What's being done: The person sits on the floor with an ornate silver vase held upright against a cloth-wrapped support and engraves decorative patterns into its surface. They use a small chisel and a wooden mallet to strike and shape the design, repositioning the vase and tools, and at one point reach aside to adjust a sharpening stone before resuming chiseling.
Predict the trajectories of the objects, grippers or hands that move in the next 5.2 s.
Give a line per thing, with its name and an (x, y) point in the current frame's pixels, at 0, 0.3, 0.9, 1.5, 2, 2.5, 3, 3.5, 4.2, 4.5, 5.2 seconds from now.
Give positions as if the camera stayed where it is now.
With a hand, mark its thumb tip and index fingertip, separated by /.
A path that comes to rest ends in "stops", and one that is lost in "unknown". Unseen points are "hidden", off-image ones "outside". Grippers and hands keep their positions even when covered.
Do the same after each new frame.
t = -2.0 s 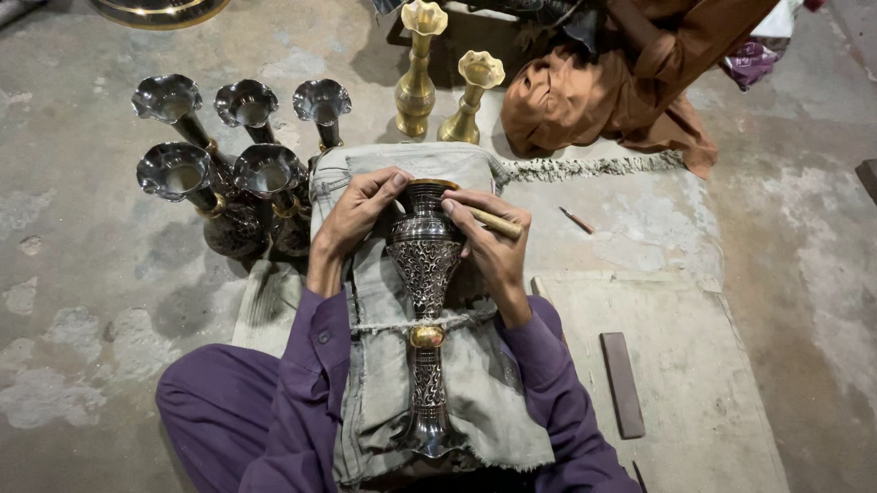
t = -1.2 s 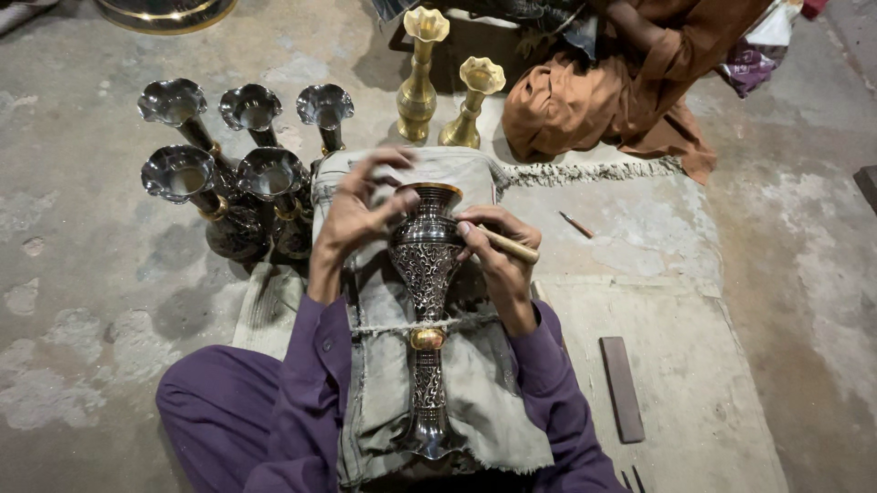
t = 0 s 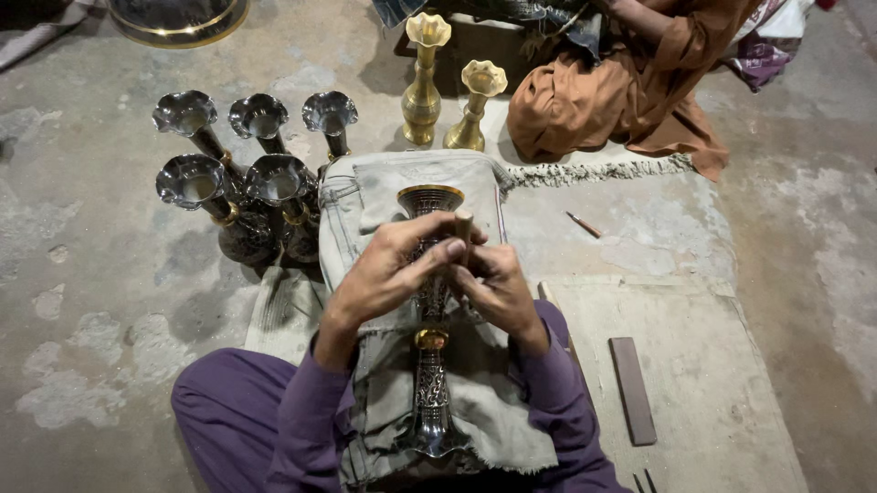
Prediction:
wooden-handled engraving chisel: (462, 236) (405, 203) (468, 201) (460, 234) (376, 230) (460, 226) (424, 223) (417, 229) (460, 277) (462, 295) hidden
left hand: (450, 242)/(466, 223) (401, 192)/(399, 170) (466, 236)/(463, 189) (443, 267)/(446, 239) (392, 246)/(403, 226) (457, 255)/(463, 201) (439, 241)/(435, 197) (429, 259)/(417, 214) (456, 287)/(455, 273) (452, 304)/(446, 294) (363, 257)/(380, 267)
right hand: (452, 267)/(444, 268) (507, 202)/(486, 212) (491, 242)/(484, 235) (450, 243)/(440, 217) (434, 249)/(424, 235) (466, 241)/(461, 222) (451, 245)/(450, 223) (449, 247)/(430, 232) (475, 295)/(460, 252) (476, 318)/(467, 294) (608, 381)/(651, 374)

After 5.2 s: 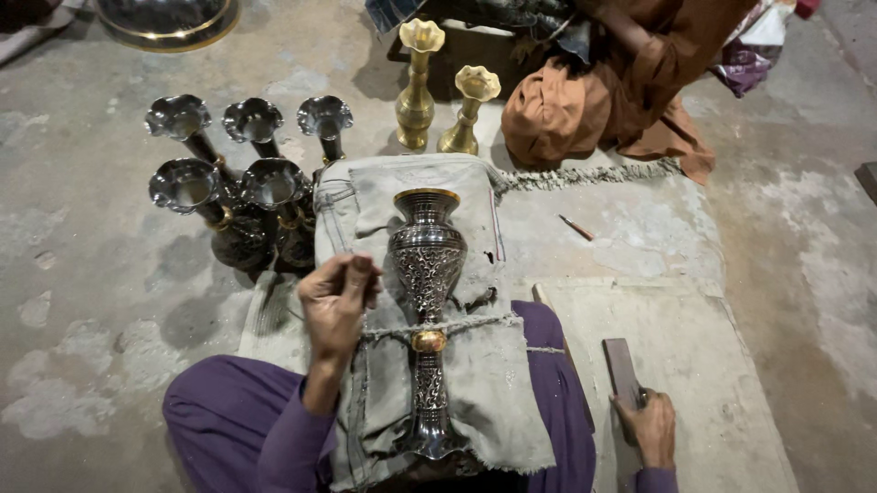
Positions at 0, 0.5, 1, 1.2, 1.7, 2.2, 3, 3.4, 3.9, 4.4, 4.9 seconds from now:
wooden-handled engraving chisel: hidden hidden (480, 322) (523, 332) (588, 391) (529, 395) (514, 402) (515, 408) (509, 410) (506, 410) (500, 402)
flat gray sharpening stone: (625, 388) (600, 316) (432, 315) (433, 325) (433, 338) (430, 328) (433, 321) stops
left hand: (359, 261)/(376, 271) (386, 246)/(411, 232) (342, 260)/(415, 253) (344, 263)/(417, 261) (303, 261)/(386, 265) (333, 256)/(403, 259) (350, 255)/(412, 258) (354, 259)/(416, 262) (347, 260)/(411, 269) stops
right hand: (602, 382)/(644, 375) (591, 328)/(608, 310) (444, 357)/(466, 308) (503, 339)/(502, 306) (561, 385)/(559, 361) (507, 393)/(504, 370) (489, 397)/(484, 377) (492, 400)/(486, 381) (487, 404)/(481, 382) stops

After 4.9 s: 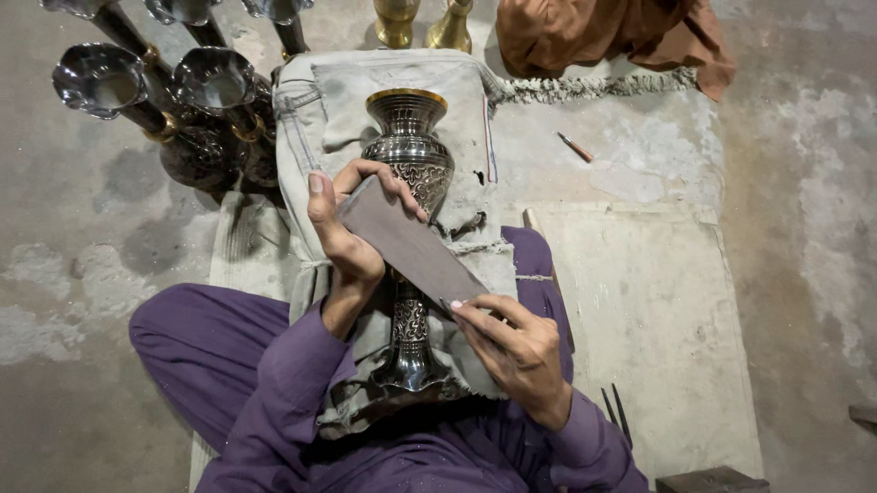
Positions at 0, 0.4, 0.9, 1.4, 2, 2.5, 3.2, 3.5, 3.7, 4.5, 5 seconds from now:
wooden-handled engraving chisel: (482, 326) (483, 325) (483, 325) (488, 330) (497, 338) (493, 335) (496, 340) (481, 328) (496, 341) stops

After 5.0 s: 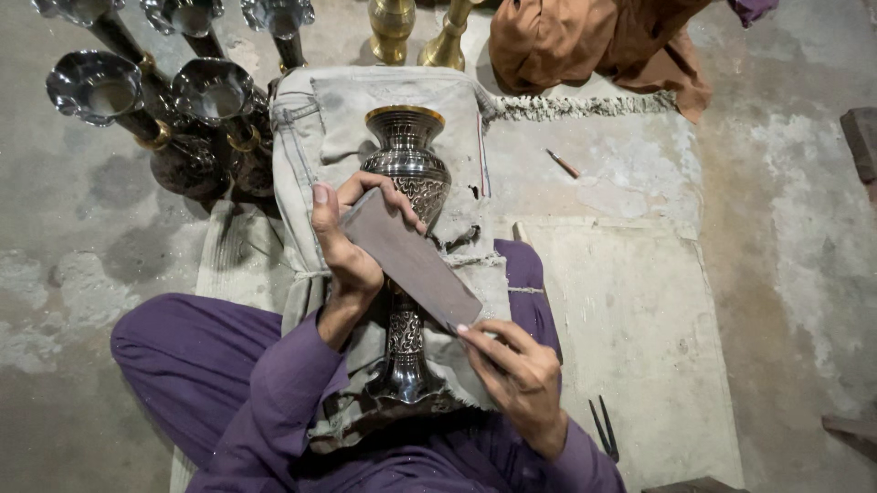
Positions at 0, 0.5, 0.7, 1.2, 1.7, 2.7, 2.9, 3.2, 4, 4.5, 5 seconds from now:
wooden-handled engraving chisel: (488, 352) (479, 343) (479, 342) (489, 349) (491, 351) (472, 331) (490, 351) (477, 337) (467, 320) (499, 353) (498, 355)
right hand: (465, 342)/(458, 323) (463, 341)/(457, 318) (462, 338)/(456, 317) (468, 345)/(462, 320) (468, 341)/(460, 320) (457, 328)/(450, 308) (467, 340)/(460, 319) (461, 328)/(452, 312) (449, 309)/(444, 291) (478, 347)/(475, 326) (478, 348)/(473, 329)

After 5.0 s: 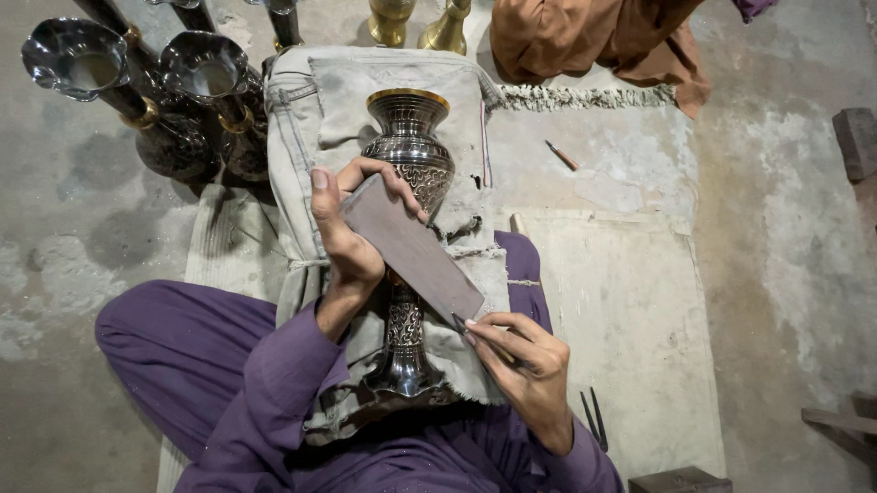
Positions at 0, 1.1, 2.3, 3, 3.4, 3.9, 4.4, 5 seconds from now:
wooden-handled engraving chisel: (495, 346) (481, 333) (478, 328) (490, 342) (492, 342) (484, 333) (478, 324) (481, 331)
right hand: (474, 340)/(469, 321) (463, 327)/(460, 309) (462, 321)/(458, 302) (464, 330)/(461, 312) (465, 330)/(462, 313) (463, 323)/(460, 306) stops

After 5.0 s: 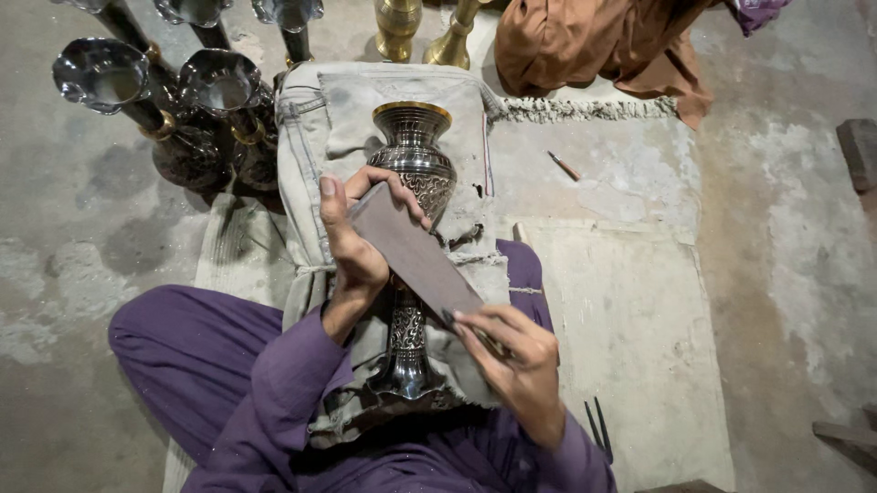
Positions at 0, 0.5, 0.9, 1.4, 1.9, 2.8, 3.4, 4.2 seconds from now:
wooden-handled engraving chisel: (484, 338) (492, 348) (491, 346) (489, 347) (480, 333) (498, 350) (498, 353) (497, 358)
right hand: (464, 329)/(460, 312) (465, 335)/(463, 316) (465, 334)/(462, 317) (461, 331)/(460, 314) (456, 322)/(454, 306) (478, 343)/(475, 323) (472, 350)/(472, 327) (474, 348)/(471, 331)

